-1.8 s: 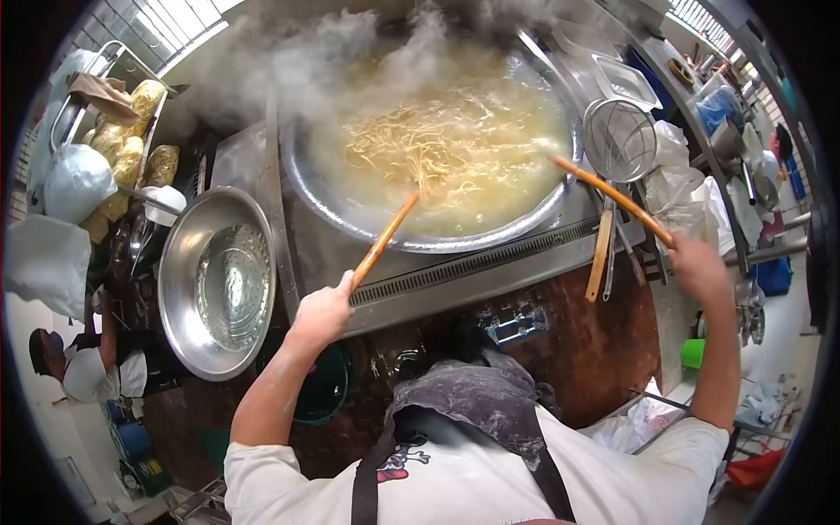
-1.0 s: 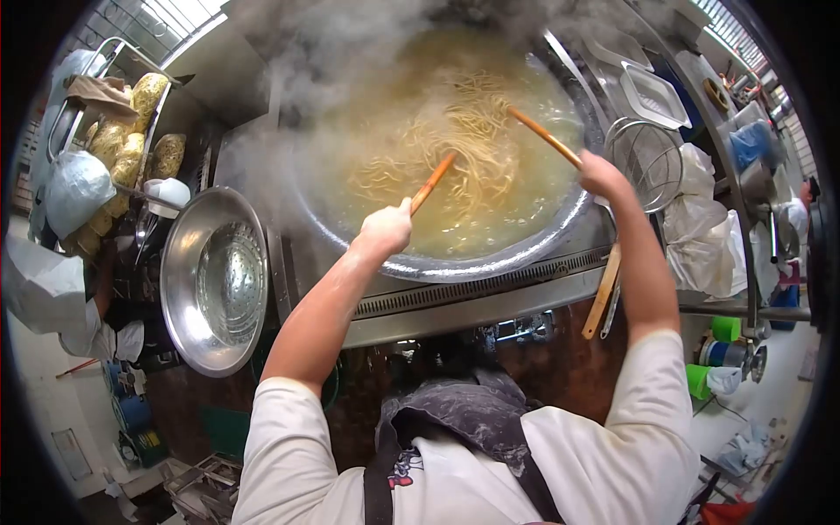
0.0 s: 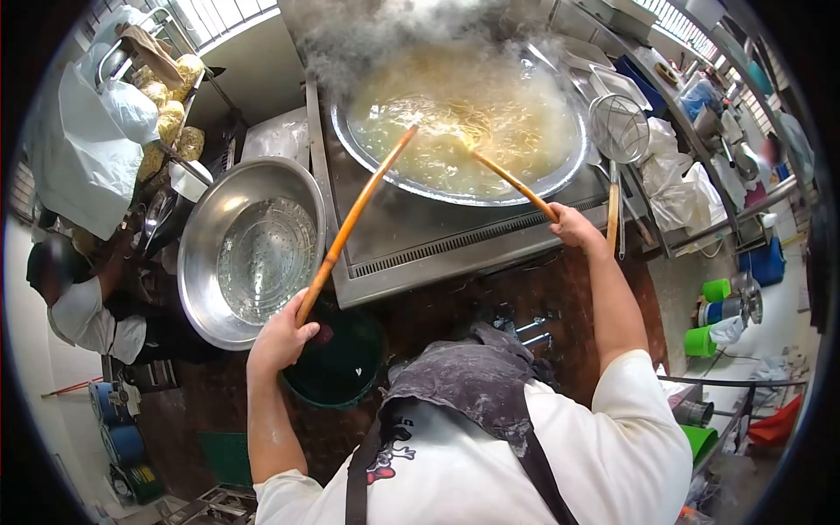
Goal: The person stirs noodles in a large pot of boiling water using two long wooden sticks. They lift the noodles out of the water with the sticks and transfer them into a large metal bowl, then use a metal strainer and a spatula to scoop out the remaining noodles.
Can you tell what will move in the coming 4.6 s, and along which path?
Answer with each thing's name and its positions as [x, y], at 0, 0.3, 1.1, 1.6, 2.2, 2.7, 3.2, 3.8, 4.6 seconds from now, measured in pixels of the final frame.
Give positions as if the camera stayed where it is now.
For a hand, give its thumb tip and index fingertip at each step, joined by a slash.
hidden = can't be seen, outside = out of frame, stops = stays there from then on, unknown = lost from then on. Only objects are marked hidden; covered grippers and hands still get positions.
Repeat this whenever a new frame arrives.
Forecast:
long wooden stick: [350, 219] [383, 194] [370, 220] [345, 193] [449, 126] [457, 102] [403, 147] [468, 117] [406, 159]
long wooden stick: [516, 184] [540, 181] [530, 161] [512, 143] [587, 117] [532, 92] [547, 113] [584, 126] [525, 128]
left hand: [318, 330]/[309, 293] [359, 273]/[351, 242] [330, 338]/[323, 301] [323, 303]/[308, 270] [434, 143]/[429, 143] [450, 128]/[442, 117] [384, 252]/[366, 224] [448, 160]/[443, 140] [387, 238]/[376, 211]
right hand: [554, 229]/[549, 212] [597, 240]/[593, 221] [568, 198]/[566, 189] [585, 191]/[582, 176] [614, 136]/[614, 135] [550, 101]/[547, 101] [579, 137]/[574, 131] [645, 173]/[639, 164] [558, 164]/[555, 156]

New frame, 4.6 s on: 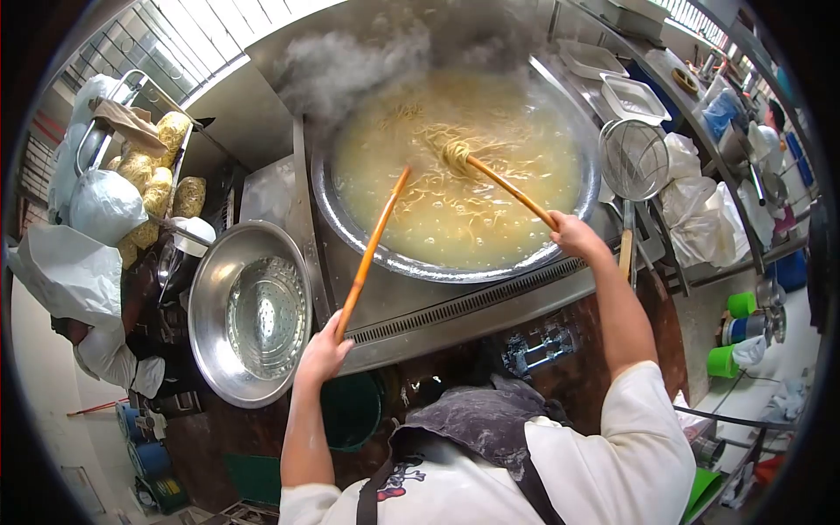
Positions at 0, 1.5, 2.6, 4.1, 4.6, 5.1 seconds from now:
long wooden stick: [369, 252] [425, 225] [359, 284] [336, 216] [375, 176] [339, 214]
long wooden stick: [512, 190] [623, 199] [532, 183] [474, 153] [533, 107] [472, 158]
left hand: [352, 343]/[341, 312] [390, 273]/[392, 258] [322, 406]/[316, 373] [326, 290]/[313, 262] [362, 227]/[355, 205] [332, 279]/[318, 249]
right hand: [552, 234]/[549, 221] [685, 271]/[685, 240] [608, 226]/[600, 214] [535, 174]/[524, 168] [604, 151]/[593, 135] [543, 173]/[529, 165]

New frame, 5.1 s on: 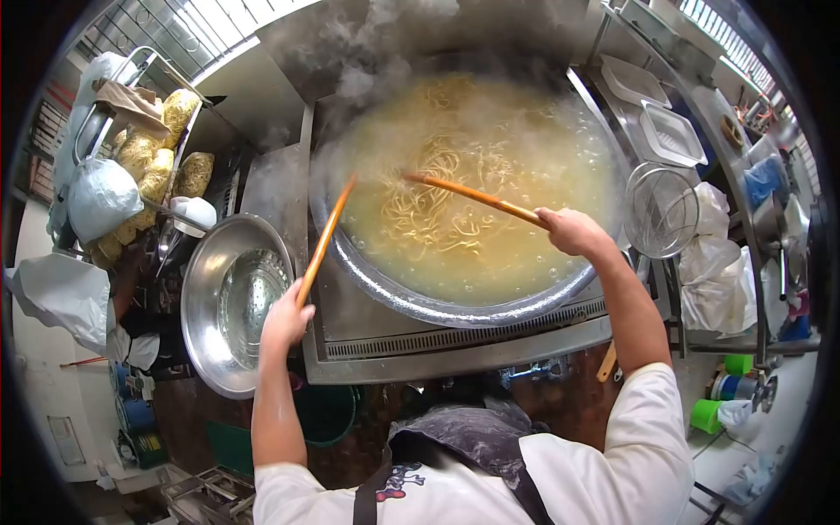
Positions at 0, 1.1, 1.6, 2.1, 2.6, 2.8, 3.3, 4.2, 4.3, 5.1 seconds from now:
long wooden stick: [324, 241] [412, 181] [356, 267] [388, 243] [471, 205] [471, 183] [360, 299] [355, 332] [335, 348] [408, 278]
long wooden stick: [479, 197] [527, 145] [511, 183] [631, 212] [573, 197] [544, 163] [584, 257] [526, 265] [497, 261] [624, 301]
left hand: [310, 311]/[299, 277] [387, 224]/[386, 208] [330, 369]/[323, 332] [326, 313]/[336, 273] [450, 234]/[449, 227] [450, 214]/[451, 208] [305, 403]/[305, 367] [308, 408]/[312, 374] [289, 435]/[290, 400] [372, 315]/[380, 296]
right hand: [556, 230]/[542, 216] [569, 170]/[563, 166] [546, 224]/[539, 212] [694, 293]/[690, 263] [591, 217]/[588, 215] [568, 186]/[565, 183] [628, 328]/[624, 304] [585, 341]/[578, 315] [544, 324]/[536, 302] [651, 363]/[659, 351]

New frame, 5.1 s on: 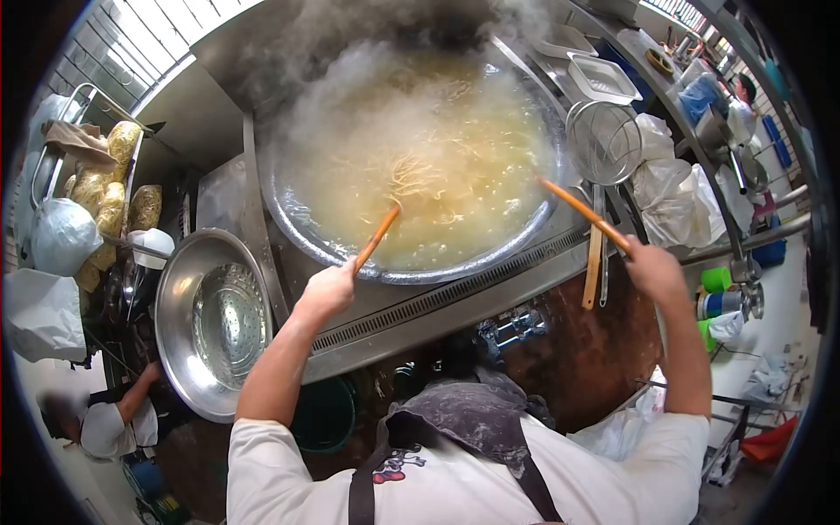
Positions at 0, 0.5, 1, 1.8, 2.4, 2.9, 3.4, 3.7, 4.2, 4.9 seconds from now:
long wooden stick: [375, 239] [408, 161] [316, 302] [344, 266] [298, 319] [321, 319] [289, 313] [278, 325] [308, 291] [279, 335]
long wooden stick: [588, 213] [492, 126] [548, 195] [552, 247] [433, 239] [514, 222] [431, 233] [482, 224] [457, 229] [420, 228]
left hand: [348, 283]/[351, 264] [399, 183]/[399, 178] [289, 425]/[278, 389] [332, 342]/[325, 308] [300, 406]/[285, 372] [297, 423]/[290, 387] [294, 400]/[281, 368] [277, 429]/[263, 396] [302, 376]/[292, 343] [283, 455]/[268, 420]
right hand: [632, 262]/[636, 250] [512, 140]/[511, 140] [616, 259]/[610, 240] [619, 341]/[616, 316] [496, 293]/[489, 271] [601, 307]/[595, 278] [523, 293]/[509, 269] [549, 289]/[540, 267] [545, 301]/[535, 275] [467, 281]/[463, 262]

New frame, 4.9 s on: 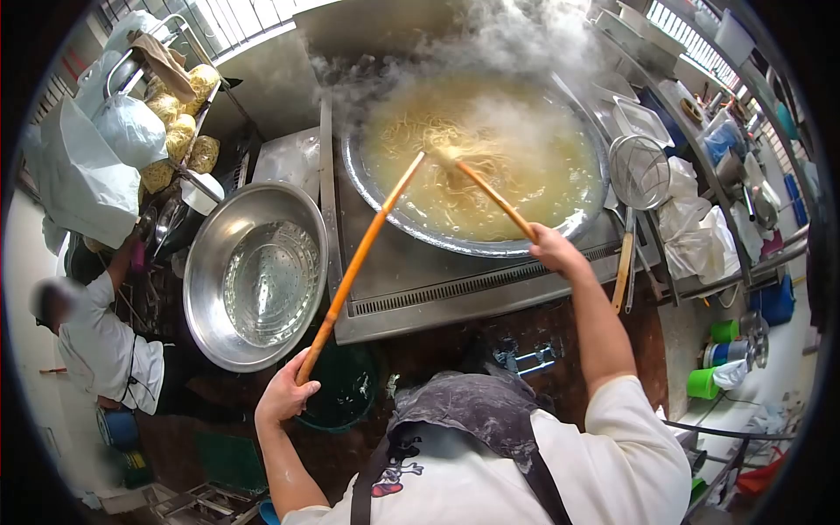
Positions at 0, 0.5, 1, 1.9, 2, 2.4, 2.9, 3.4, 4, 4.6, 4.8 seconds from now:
long wooden stick: [357, 261] [377, 242] [486, 203] [381, 286] [354, 302] [304, 318] [402, 254] [424, 280] [357, 282] [468, 246] [439, 279]
long wooden stick: [497, 198] [610, 214] [572, 193] [581, 204] [556, 211] [466, 224] [587, 254] [594, 240] [492, 232] [617, 233] [596, 223]
left hand: [323, 389]/[315, 350] [328, 341]/[327, 299] [464, 231]/[465, 222] [324, 403]/[321, 370] [309, 424]/[305, 389] [291, 435]/[279, 401] [378, 316]/[376, 285] [373, 370]/[374, 333] [334, 385]/[325, 350] [429, 317]/[429, 284] [389, 394]/[383, 355]
right hand: [530, 247]/[528, 233] [670, 285]/[669, 261] [581, 208]/[584, 210] [649, 271]/[648, 257] [616, 262]/[614, 251] [507, 266]/[504, 255] [635, 335]/[638, 321] [641, 311]/[642, 298] [550, 289]/[550, 277] [660, 314]/[663, 300] [633, 277]/[633, 265]

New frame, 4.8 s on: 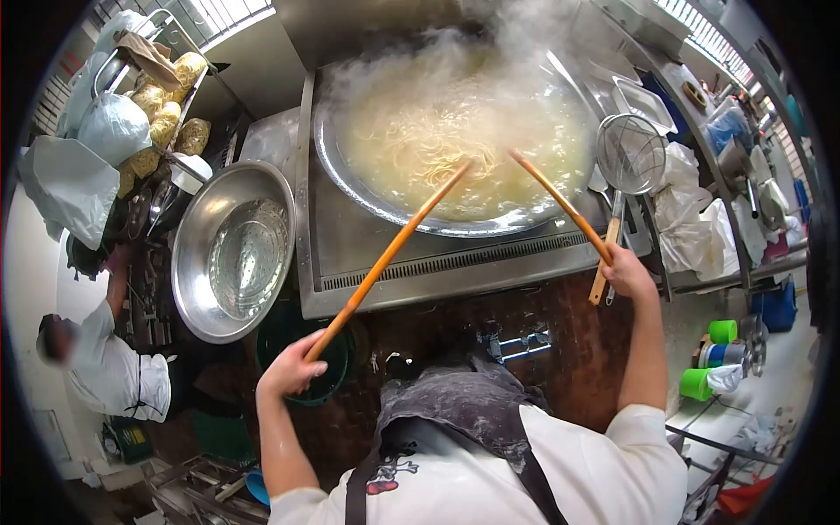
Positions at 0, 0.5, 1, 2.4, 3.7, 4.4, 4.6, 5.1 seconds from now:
long wooden stick: [383, 259] [323, 282] [285, 348] [346, 259] [382, 214] [399, 193] [396, 196] [376, 183]
long wooden stick: [566, 205] [475, 210] [403, 286] [504, 188] [499, 151] [617, 136] [577, 117] [497, 97]
left hand: [326, 370]/[325, 332] [307, 410]/[296, 375] [302, 433]/[292, 415] [349, 373]/[340, 367] [380, 321]/[363, 296] [391, 297]/[374, 274] [390, 300]/[372, 281] [376, 284]/[356, 267]
right hand: [606, 267]/[607, 253] [542, 266]/[541, 252] [500, 384]/[505, 364] [543, 227]/[544, 217] [539, 178]/[535, 173] [654, 170]/[661, 166] [601, 138]/[607, 135] [525, 103]/[522, 102]

